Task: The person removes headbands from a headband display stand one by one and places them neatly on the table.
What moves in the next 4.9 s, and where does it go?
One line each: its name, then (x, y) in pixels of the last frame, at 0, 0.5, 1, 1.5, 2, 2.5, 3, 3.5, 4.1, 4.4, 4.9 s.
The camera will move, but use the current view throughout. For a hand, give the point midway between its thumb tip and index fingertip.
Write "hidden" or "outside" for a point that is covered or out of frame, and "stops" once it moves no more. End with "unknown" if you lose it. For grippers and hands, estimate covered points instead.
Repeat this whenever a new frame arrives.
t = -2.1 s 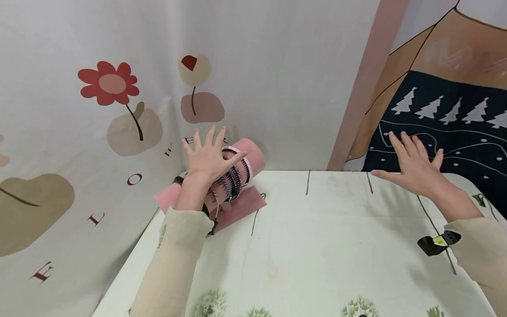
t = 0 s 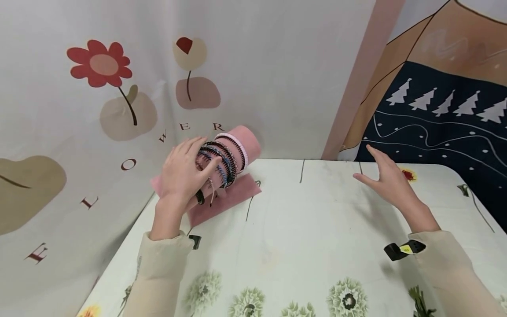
left hand: (205, 148) (196, 152) (187, 155) (182, 159) (175, 163) (168, 168) (164, 171) (163, 175) stops
right hand: (355, 159) (351, 161) (348, 164) (347, 166) unknown

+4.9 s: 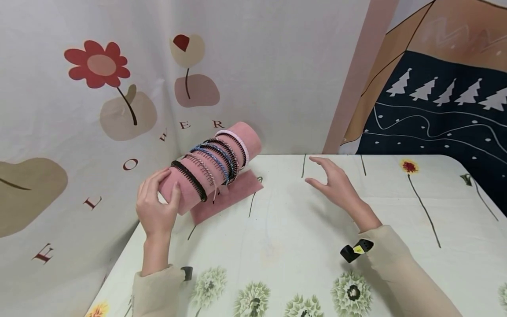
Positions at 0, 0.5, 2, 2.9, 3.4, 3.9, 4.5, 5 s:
right hand: (302, 168) (297, 169) (268, 169) (252, 164) (244, 158) (241, 152) stops

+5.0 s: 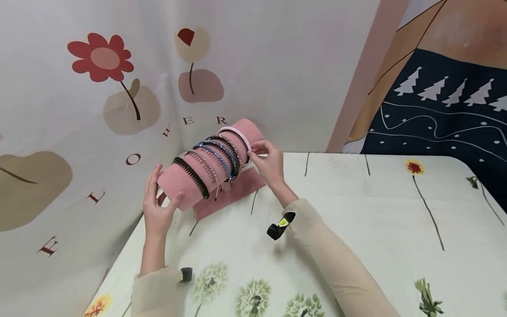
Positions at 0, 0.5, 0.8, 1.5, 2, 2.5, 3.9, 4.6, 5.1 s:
white toothed headband: (239, 137) (241, 135) (243, 133) (248, 131) (252, 129) (254, 128) (264, 135) (273, 140) (279, 144)
right hand: (244, 149) (245, 146) (247, 144) (252, 140) (256, 137) (259, 136) (269, 136) (281, 142) (288, 147)

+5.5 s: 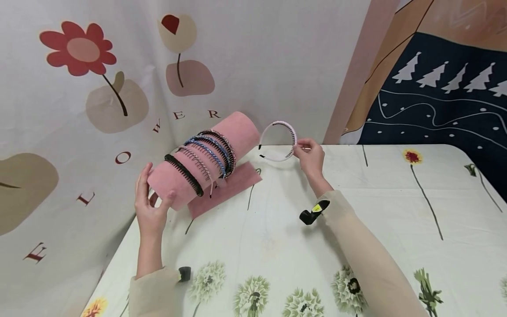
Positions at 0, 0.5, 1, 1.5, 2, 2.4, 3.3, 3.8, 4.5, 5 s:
white toothed headband: (278, 141) (285, 145) (289, 150) (292, 153) (293, 155) (289, 159) stops
right hand: (289, 144) (296, 148) (302, 153) (305, 157) (305, 158) (304, 160) (300, 158) (298, 157) (293, 155) (289, 156)

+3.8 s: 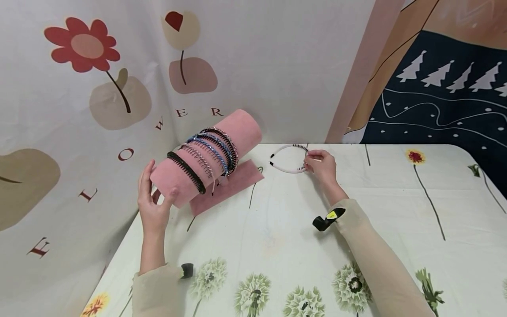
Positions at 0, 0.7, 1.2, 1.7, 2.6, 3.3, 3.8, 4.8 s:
right hand: (301, 156) (296, 153) (291, 154) (283, 158) (268, 164) (252, 161) (242, 160) (229, 160)

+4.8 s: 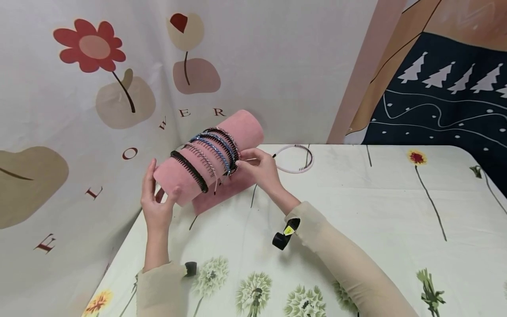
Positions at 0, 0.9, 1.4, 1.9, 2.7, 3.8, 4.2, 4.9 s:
black beaded toothed headband: (229, 142) (230, 142) (232, 143) (236, 143) (242, 144) (254, 137) (258, 136) (274, 138)
right hand: (231, 159) (234, 158) (238, 159) (244, 158) (255, 156) (272, 150) (278, 148) (290, 147)

